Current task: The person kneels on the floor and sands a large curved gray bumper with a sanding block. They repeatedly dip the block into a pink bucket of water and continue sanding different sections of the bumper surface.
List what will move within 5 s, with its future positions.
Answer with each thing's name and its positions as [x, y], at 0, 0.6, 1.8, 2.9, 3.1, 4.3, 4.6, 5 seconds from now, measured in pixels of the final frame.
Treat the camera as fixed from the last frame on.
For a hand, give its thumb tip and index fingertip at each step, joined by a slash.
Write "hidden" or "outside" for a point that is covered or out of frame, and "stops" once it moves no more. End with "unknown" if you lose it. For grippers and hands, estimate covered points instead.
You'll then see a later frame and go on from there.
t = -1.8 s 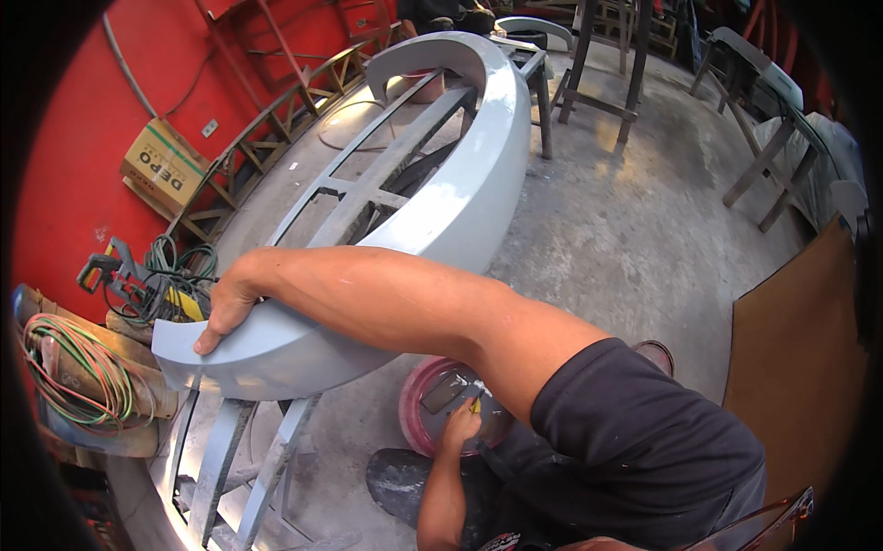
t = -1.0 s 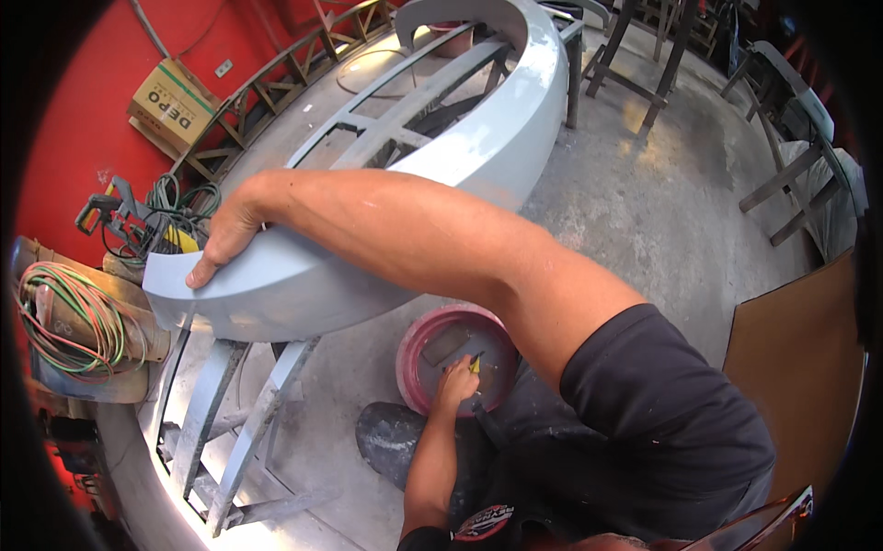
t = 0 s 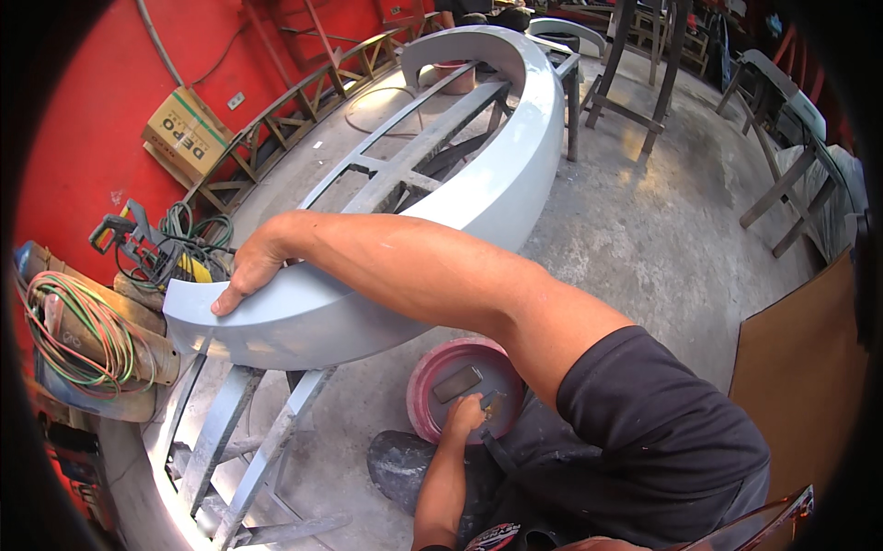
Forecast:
yellow sanding block with black sandpaper: [484, 405] [483, 394] [432, 381] [320, 316] [182, 329] [168, 329] [267, 320] [223, 337]
left hand: [479, 411]/[481, 395] [476, 409]/[475, 390] [438, 382]/[444, 369] [286, 304]/[256, 334] [192, 312]/[187, 331] [165, 314]/[161, 325] [270, 309]/[242, 342] [223, 323]/[220, 343]
right hand: [216, 324]/[249, 300] [218, 325]/[251, 300] [217, 302]/[260, 277] [217, 278]/[258, 281] [209, 287]/[253, 291] [207, 293]/[251, 284] [224, 283]/[267, 279] [211, 283]/[260, 278]

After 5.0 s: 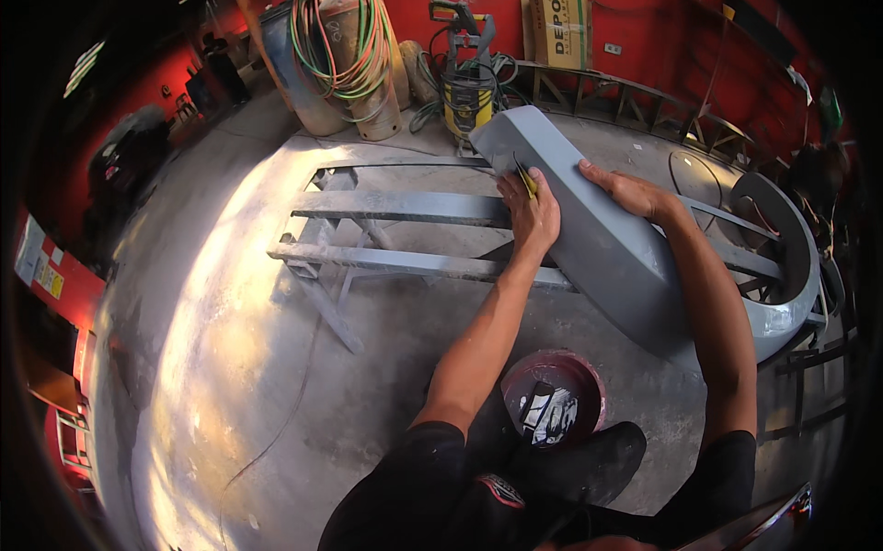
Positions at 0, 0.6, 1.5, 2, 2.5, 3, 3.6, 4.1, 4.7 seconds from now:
yellow sanding block with black sandpaper: [524, 180] [593, 246] [538, 159] [553, 184] [516, 130] [586, 243] [644, 386] [545, 407] [624, 396]
left hand: [545, 178]/[510, 178] [609, 246]/[565, 233] [561, 185]/[527, 174] [594, 202]/[555, 171] [536, 135]/[526, 129] [626, 193]/[619, 153] [608, 158]/[597, 148] [577, 147]/[568, 145] [602, 155]/[581, 150]
right hand: [584, 157]/[587, 190] [589, 161]/[595, 194] [589, 161]/[592, 192] [589, 160]/[590, 195] [589, 154]/[593, 178] [638, 133]/[620, 138] [655, 347]/[649, 332] [514, 416]/[524, 404] [596, 428]/[609, 393]

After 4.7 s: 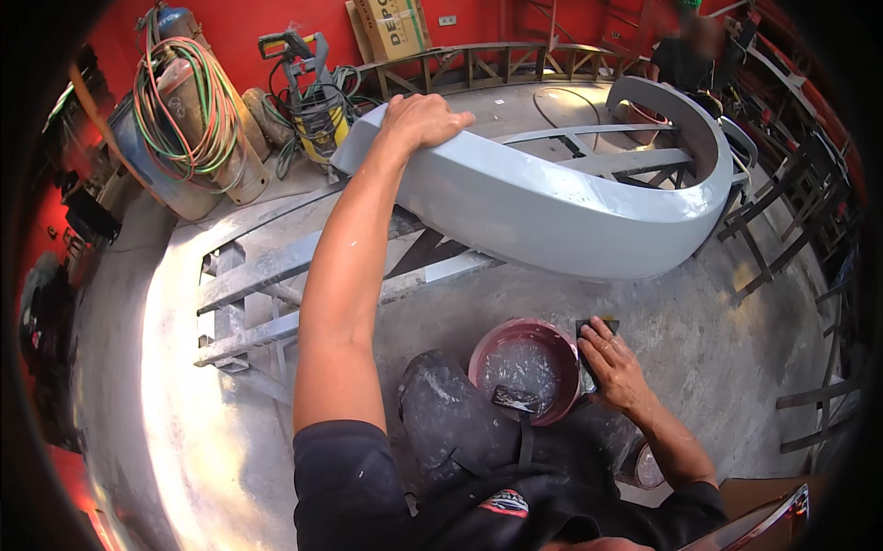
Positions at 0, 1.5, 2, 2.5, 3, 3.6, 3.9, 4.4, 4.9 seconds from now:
yellow sanding block with black sandpaper: [596, 335] [614, 225] [563, 216] [598, 198] [621, 191] [589, 180] [689, 200] [716, 203] [734, 204]
left hand: [472, 119]/[449, 123] [477, 122]/[462, 121] [472, 118]/[456, 119] [473, 115]/[458, 119] [471, 116]/[453, 123] [459, 118]/[438, 132] [457, 118]/[433, 130] [461, 117]/[438, 129] [582, 171]/[540, 166]
right hand: [585, 376]/[580, 340] [602, 259]/[568, 237] [570, 253]/[531, 229] [585, 243]/[556, 204] [611, 221]/[604, 181] [578, 219]/[585, 172] [677, 216]/[674, 193] [692, 206]/[688, 191] [711, 200]/[707, 191]

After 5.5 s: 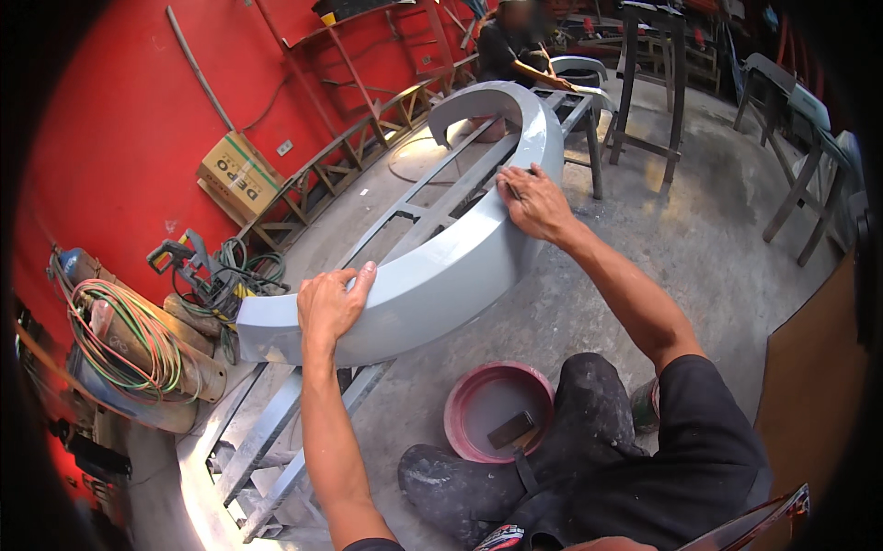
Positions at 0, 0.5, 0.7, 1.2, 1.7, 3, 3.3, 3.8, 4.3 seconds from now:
yellow sanding block with black sandpaper: [513, 178] [494, 199] [529, 159] [514, 170] [479, 232] [526, 160] [539, 151] [538, 153] [505, 410]
right hand: [492, 204]/[489, 187] [489, 212]/[483, 199] [509, 178]/[505, 168] [503, 183]/[499, 175] [484, 232]/[475, 219] [518, 171]/[513, 164] [529, 159]/[525, 152] [530, 152]/[538, 159] [508, 415]/[506, 412]

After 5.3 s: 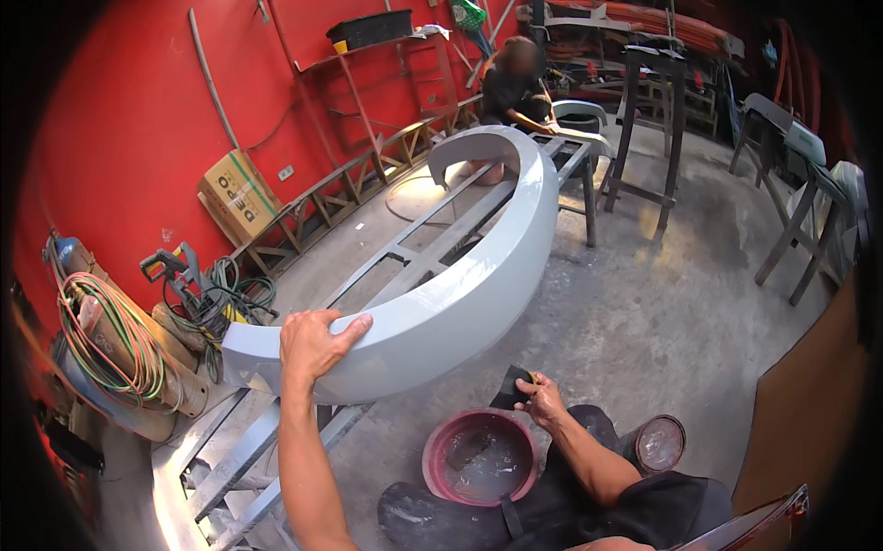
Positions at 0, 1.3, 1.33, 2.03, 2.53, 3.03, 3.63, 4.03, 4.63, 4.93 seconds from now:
yellow sanding block with black sandpaper: [515, 387] [538, 195] [534, 195] [527, 192] [514, 242] [537, 188] [408, 294] [480, 269] [419, 286] [265, 301]
left hand: [366, 322]/[341, 323] [355, 307]/[345, 323] [356, 307]/[346, 322] [355, 308]/[344, 323] [350, 309]/[339, 323] [371, 313]/[349, 321] [348, 307]/[344, 318] [238, 320]/[239, 312] [245, 314]/[243, 314] [247, 305]/[248, 306]
right hand: [529, 371]/[527, 365] [531, 206]/[523, 197] [534, 197]/[528, 189] [528, 199]/[524, 189] [517, 252]/[507, 237] [532, 196]/[526, 190] [391, 348]/[372, 321] [466, 306]/[446, 285] [414, 318]/[394, 296] [255, 338]/[250, 319]

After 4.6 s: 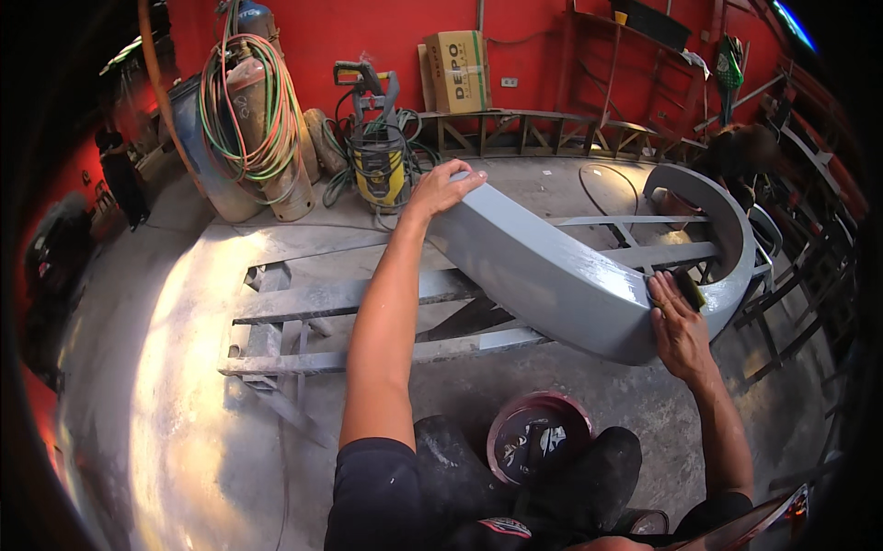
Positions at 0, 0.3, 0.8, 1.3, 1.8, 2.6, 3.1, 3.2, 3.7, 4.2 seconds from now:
yellow sanding block with black sandpaper: [680, 289] [534, 185] [618, 248] [747, 313] [632, 270] [546, 200] [549, 203] [560, 210] [578, 248] [747, 305]
left hand: [485, 177]/[469, 174] [485, 170]/[475, 171] [471, 171]/[461, 178] [490, 174]/[474, 175] [460, 177]/[449, 184] [498, 165]/[478, 169] [491, 164]/[477, 172] [477, 169]/[464, 175] [486, 167]/[465, 174] [480, 164]/[463, 171]
right hand: [658, 309]/[653, 279] [499, 208]/[498, 187] [586, 279]/[580, 248] [723, 324]/[720, 301] [592, 305]/[585, 275] [510, 234]/[511, 212] [511, 225]/[515, 200] [517, 236]/[518, 213] [537, 278]/[543, 243] [729, 302]/[729, 287]

